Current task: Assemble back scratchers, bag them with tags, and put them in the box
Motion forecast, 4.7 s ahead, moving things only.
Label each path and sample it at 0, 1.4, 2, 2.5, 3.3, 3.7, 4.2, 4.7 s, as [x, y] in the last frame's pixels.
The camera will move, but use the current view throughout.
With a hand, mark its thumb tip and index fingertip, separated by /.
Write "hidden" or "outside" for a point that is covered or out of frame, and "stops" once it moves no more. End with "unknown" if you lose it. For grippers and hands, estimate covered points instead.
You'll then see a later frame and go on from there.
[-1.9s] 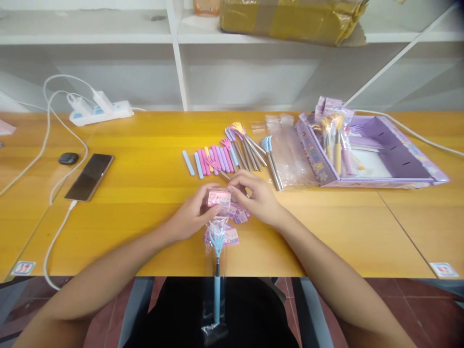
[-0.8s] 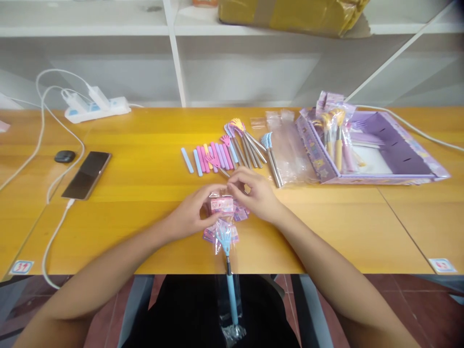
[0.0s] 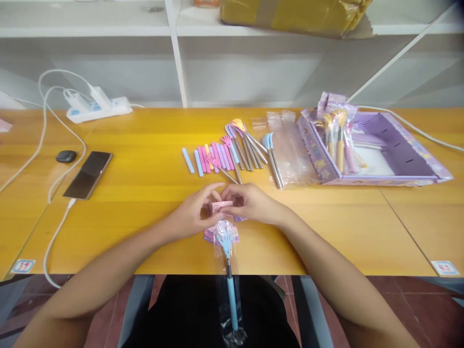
bagged blue back scratcher with pink tag: [229, 269] [208, 196] [308, 105] [344, 129] [355, 138] stops
light blue handle grip: [188, 160] [188, 160] [188, 160] [188, 160] [181, 164] [179, 170] [192, 177] [202, 183]
telescopic metal back scratcher with blue claw: [275, 160] [275, 160] [275, 160] [275, 160] [275, 160] [271, 154] [294, 138] [263, 167]
left hand: [223, 215]/[227, 188] [190, 168]/[187, 168] [175, 161]/[174, 157] [166, 162]/[170, 165] [179, 169]/[182, 163] [176, 172]/[180, 174] [191, 180]/[191, 181] [199, 189]/[200, 187]
right hand: [219, 211]/[222, 205] [238, 187]/[229, 166] [318, 140]/[323, 109] [348, 144]/[351, 139] [282, 152]/[280, 154] [268, 153]/[276, 158] [289, 133]/[290, 145] [265, 160]/[266, 172]

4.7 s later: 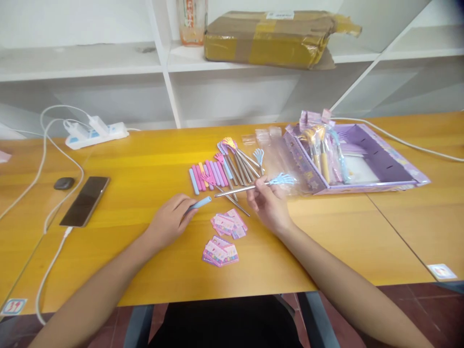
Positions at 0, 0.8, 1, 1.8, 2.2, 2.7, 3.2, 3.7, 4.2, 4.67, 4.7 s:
light blue handle grip: [200, 204] [202, 205] [203, 206] [205, 211] [207, 212] [210, 217] [213, 221] [197, 211] [207, 241] stops
telescopic metal back scratcher with blue claw: [255, 187] [255, 191] [255, 191] [249, 196] [242, 203] [244, 208] [243, 214] [227, 202] [228, 239] stops
left hand: [196, 209]/[198, 207] [197, 212]/[201, 206] [197, 213]/[201, 207] [198, 217]/[205, 211] [200, 216]/[206, 213] [204, 221]/[210, 217] [207, 226]/[214, 222] [194, 215]/[197, 218] [206, 245]/[207, 240] [207, 243]/[213, 242] [203, 243]/[210, 241]
right hand: [256, 181]/[260, 190] [257, 185]/[251, 191] [257, 185]/[251, 191] [244, 195]/[239, 198] [263, 186]/[234, 189] [258, 191]/[226, 195] [248, 201]/[220, 207] [231, 205]/[242, 170] [242, 242]/[230, 241] [242, 243]/[238, 246] [246, 242]/[241, 244]

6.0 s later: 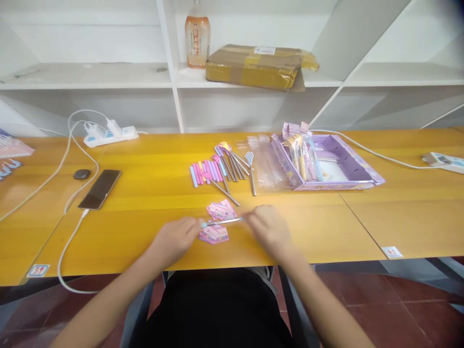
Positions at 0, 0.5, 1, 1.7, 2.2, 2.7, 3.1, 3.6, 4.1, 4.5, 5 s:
light blue handle grip: [201, 225] [203, 233] [197, 231] [142, 218] [153, 227] [171, 229] [185, 231] [201, 233] [152, 222] stops
telescopic metal back scratcher with blue claw: [228, 221] [221, 232] [221, 231] [231, 212] [235, 218] [222, 234] [222, 233] [222, 233] [242, 218] stops
left hand: [192, 229]/[197, 223] [202, 237]/[205, 229] [190, 232]/[207, 225] [134, 224]/[151, 217] [148, 232]/[162, 224] [204, 235]/[214, 232] [202, 235]/[213, 232] [201, 235]/[216, 229] [138, 225]/[156, 220] [153, 223]/[163, 218] [158, 223]/[158, 219]
right hand: [253, 217]/[250, 220] [230, 230]/[230, 234] [235, 228]/[233, 232] [306, 208]/[307, 209] [308, 210]/[306, 211] [235, 233]/[230, 237] [233, 232]/[230, 235] [233, 232]/[229, 234] [324, 214]/[326, 219] [319, 217]/[317, 217] [324, 218]/[320, 215]

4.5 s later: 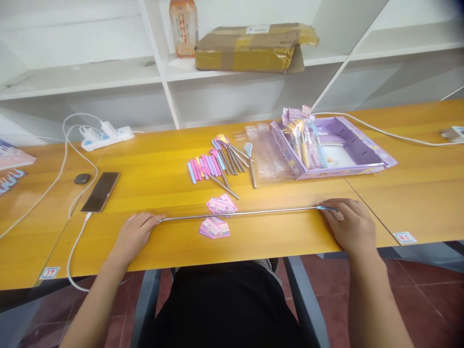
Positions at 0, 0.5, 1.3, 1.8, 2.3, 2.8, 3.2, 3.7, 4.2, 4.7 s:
light blue handle grip: [157, 220] [156, 221] [203, 221] [200, 220] [194, 214] [200, 215] [213, 221] [231, 224] [234, 221] [236, 220]
telescopic metal back scratcher with blue claw: [241, 214] [241, 212] [218, 219] [222, 214] [210, 195] [205, 194] [224, 207] [213, 221] [216, 219] [219, 219]
clear plastic sleeve bag: hidden hidden hidden [273, 156] [294, 145] [166, 190] [183, 212] [160, 222] [166, 220] [172, 216]
left hand: [154, 223]/[163, 217] [158, 222]/[159, 218] [201, 222]/[204, 218] [200, 223]/[203, 218] [193, 218]/[200, 215] [206, 222]/[210, 227] [217, 237]/[220, 242] [183, 211]/[186, 209] [191, 213]/[198, 210] [191, 214]/[203, 213]
right hand: [324, 206]/[321, 207] [329, 206]/[324, 203] [232, 223]/[227, 215] [274, 169]/[284, 166] [282, 163]/[279, 159] [214, 237]/[208, 234] [215, 219]/[213, 221] [232, 226]/[222, 220] [230, 224]/[221, 218] [236, 222]/[225, 217]

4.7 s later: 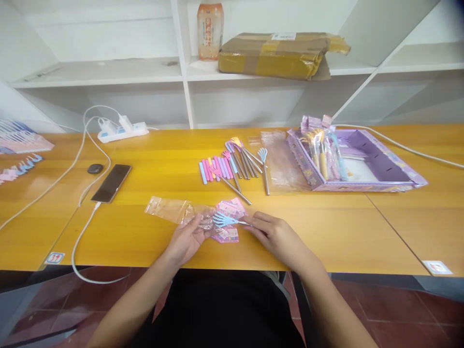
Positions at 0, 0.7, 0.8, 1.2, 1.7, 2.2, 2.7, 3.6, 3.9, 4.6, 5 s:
light blue handle grip: [248, 224] [243, 228] [246, 227] [248, 226] [249, 228] [249, 227] [245, 225] [226, 229] [208, 226] [201, 214] [210, 222]
telescopic metal back scratcher with blue claw: [229, 221] [222, 221] [225, 220] [228, 220] [228, 221] [229, 223] [212, 217] [189, 215] [180, 203] [187, 192] [191, 195]
clear plastic sleeve bag: [182, 213] [180, 209] [174, 209] [175, 209] [180, 210] [181, 211] [182, 211] [187, 214] [188, 209] [194, 204] [195, 202]
left hand: [203, 213]/[213, 213] [201, 212]/[207, 212] [201, 211]/[203, 211] [204, 213]/[205, 212] [210, 217]/[209, 215] [210, 218]/[209, 216] [205, 215]/[200, 213] [215, 225]/[216, 223] [224, 238]/[226, 233] [215, 222]/[215, 226] [220, 232]/[224, 244]
right hand: [248, 226]/[236, 220] [239, 228]/[230, 220] [242, 228]/[232, 220] [245, 227]/[234, 220] [245, 228]/[233, 221] [246, 228]/[234, 221] [246, 229]/[239, 223] [232, 236]/[240, 233] [221, 243]/[229, 235] [229, 245]/[221, 243] [227, 237]/[224, 236]

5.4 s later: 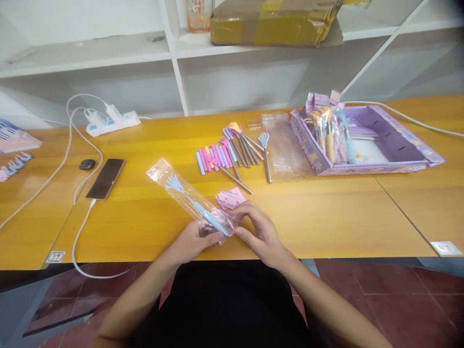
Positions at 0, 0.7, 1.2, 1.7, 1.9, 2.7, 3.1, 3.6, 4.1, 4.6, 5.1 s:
light blue handle grip: [212, 221] [216, 219] [222, 272] [208, 273] [208, 274] [206, 276] stops
telescopic metal back scratcher with blue claw: [183, 192] [189, 191] [204, 235] [206, 244] [209, 246] [210, 247] stops
clear plastic sleeve bag: [191, 200] [193, 196] [206, 242] [207, 248] [210, 248] stops
pink paper tag: hidden hidden [226, 223] [225, 219] [222, 219] [219, 218] [221, 204] [215, 201] [215, 204] [215, 207] [216, 208]
left hand: [227, 234]/[226, 236] [228, 237]/[231, 228] [193, 206]/[193, 204] [201, 210]/[203, 223] [207, 211]/[208, 221] [197, 213]/[215, 207] [213, 216]/[216, 208] [215, 218]/[216, 212] [214, 218]/[218, 211] [215, 218]/[212, 199] [214, 220]/[214, 200]
right hand: [232, 229]/[230, 218] [225, 231]/[228, 227] [233, 293]/[237, 289] [221, 226]/[224, 217] [229, 218]/[231, 220] [230, 229]/[223, 232] [226, 203]/[224, 201] [221, 201]/[217, 196] [223, 203]/[221, 202] [226, 206]/[217, 203] [230, 206]/[215, 202]

